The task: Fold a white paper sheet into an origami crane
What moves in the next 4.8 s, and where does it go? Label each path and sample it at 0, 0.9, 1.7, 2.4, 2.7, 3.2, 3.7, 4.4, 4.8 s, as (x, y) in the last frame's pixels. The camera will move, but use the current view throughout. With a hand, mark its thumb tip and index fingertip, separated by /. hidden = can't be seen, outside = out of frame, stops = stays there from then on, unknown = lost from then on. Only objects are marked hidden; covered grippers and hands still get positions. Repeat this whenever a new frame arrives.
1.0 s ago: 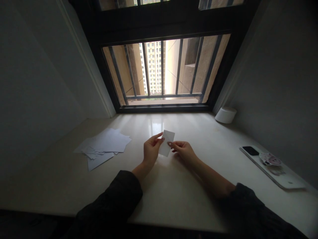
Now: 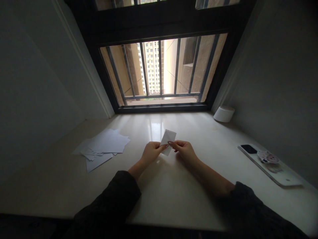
small folded white paper: (168, 141) (168, 143) (164, 145) (163, 134) (165, 137) stops
left hand: (169, 146)/(164, 153) (167, 148)/(161, 155) (159, 147)/(156, 149) (164, 140)/(165, 141) (165, 141)/(165, 146) (162, 138)/(162, 143) (161, 138)/(160, 142) (154, 134)/(157, 138) (154, 135)/(157, 140)
right hand: (170, 142)/(169, 146) (172, 141)/(173, 146) (168, 149)/(170, 154) (170, 141)/(166, 146) (165, 148)/(165, 150) (167, 148)/(167, 150) stops

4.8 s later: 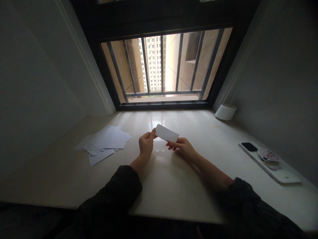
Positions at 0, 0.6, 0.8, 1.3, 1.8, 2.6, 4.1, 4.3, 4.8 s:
small folded white paper: (167, 133) (165, 140) (170, 135) (167, 137) (166, 134) (170, 132) (166, 141) (167, 141) (168, 137)
left hand: (155, 131)/(158, 136) (156, 131)/(158, 137) (161, 134)/(163, 134) (165, 137)/(167, 141) (160, 136)/(161, 138) (155, 129)/(162, 130) (165, 138)/(165, 132) (165, 138)/(166, 133) (165, 136)/(164, 131)
right hand: (168, 142)/(167, 146) (170, 139)/(168, 141) (174, 135)/(174, 138) (173, 136)/(174, 140) (176, 135)/(177, 131) (177, 133)/(177, 137) (173, 137)/(173, 130) (173, 136)/(173, 128) (169, 138)/(173, 144)

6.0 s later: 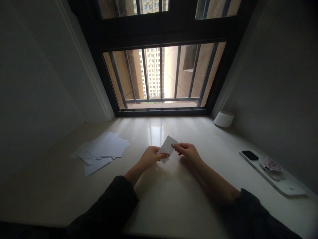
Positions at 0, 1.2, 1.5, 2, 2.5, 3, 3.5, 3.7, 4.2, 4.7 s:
small folded white paper: (167, 147) (166, 148) (168, 141) (168, 141) (167, 141) (167, 143) (169, 140) (169, 142) (168, 143) (167, 140)
left hand: (168, 155)/(168, 156) (163, 148)/(161, 140) (165, 147)/(165, 148) (158, 140)/(158, 141) (157, 140)/(157, 144) (155, 141)/(154, 146) (150, 138)/(151, 139) (162, 144)/(159, 140) (163, 146)/(155, 134) (162, 146)/(161, 145)
right hand: (173, 145)/(173, 149) (170, 154)/(170, 155) (168, 151)/(168, 152) (168, 151)/(167, 154) (168, 151)/(167, 155) (168, 151)/(168, 155) (171, 147)/(172, 146) (171, 147)/(171, 147) (177, 142)/(178, 146) (177, 141)/(179, 141)

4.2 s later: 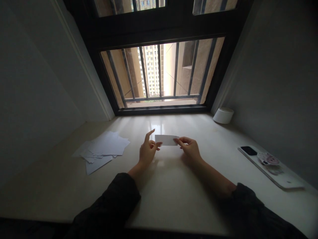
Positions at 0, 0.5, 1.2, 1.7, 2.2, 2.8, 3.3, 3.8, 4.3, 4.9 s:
small folded white paper: (167, 140) (166, 138) (165, 141) (167, 146) (167, 143) (167, 142) (166, 143) (168, 145) (172, 144) (169, 144)
left hand: (162, 143)/(155, 132) (161, 143)/(161, 143) (160, 140)/(161, 144) (156, 137)/(159, 144) (156, 138)/(158, 140) (162, 144)/(162, 143) (163, 143)/(162, 139) (162, 144)/(162, 140) (167, 147)/(167, 139) (165, 144)/(166, 140)
right hand: (176, 139)/(177, 143) (176, 139)/(178, 138) (173, 141)/(172, 142) (175, 139)/(174, 147) (176, 139)/(174, 140) (173, 141)/(170, 140) (169, 147)/(167, 144) (170, 146)/(168, 144) (169, 145)/(169, 144) (169, 148)/(172, 133)

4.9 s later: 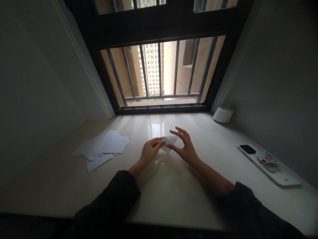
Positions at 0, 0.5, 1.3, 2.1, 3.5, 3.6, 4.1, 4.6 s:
left hand: (165, 142)/(165, 138) (164, 142)/(166, 138) (162, 139)/(165, 140) (164, 141)/(165, 139) (168, 144)/(170, 145) (168, 144)/(170, 145) (169, 144)/(169, 147) (172, 148)/(172, 149)
right hand: (168, 146)/(171, 132) (167, 147)/(167, 138) (167, 146)/(167, 145) (168, 148)/(164, 140) (171, 143)/(171, 137) (171, 141)/(170, 140) (172, 141)/(170, 143) (171, 142)/(170, 144)

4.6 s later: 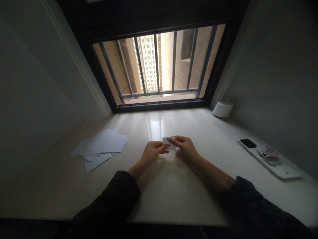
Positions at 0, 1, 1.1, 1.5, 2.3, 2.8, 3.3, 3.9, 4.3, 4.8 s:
small folded white paper: (169, 143) (168, 144) (169, 145) (170, 143) (170, 143) (165, 135) stops
left hand: (170, 145)/(171, 146) (170, 146)/(171, 146) (170, 146)/(171, 147) (170, 146)/(171, 146) (170, 148)/(169, 153) (166, 141)/(168, 147) (166, 142)/(168, 147) (165, 141)/(167, 146) (163, 138)/(164, 144) (161, 137)/(164, 145)
right hand: (170, 139)/(168, 141) (170, 139)/(169, 144) (170, 139)/(172, 146) (173, 136)/(172, 143) (172, 137)/(172, 141) (167, 142)/(168, 146) (170, 137)/(169, 143) (171, 136)/(171, 142) (168, 139)/(167, 145) (166, 144)/(167, 149)

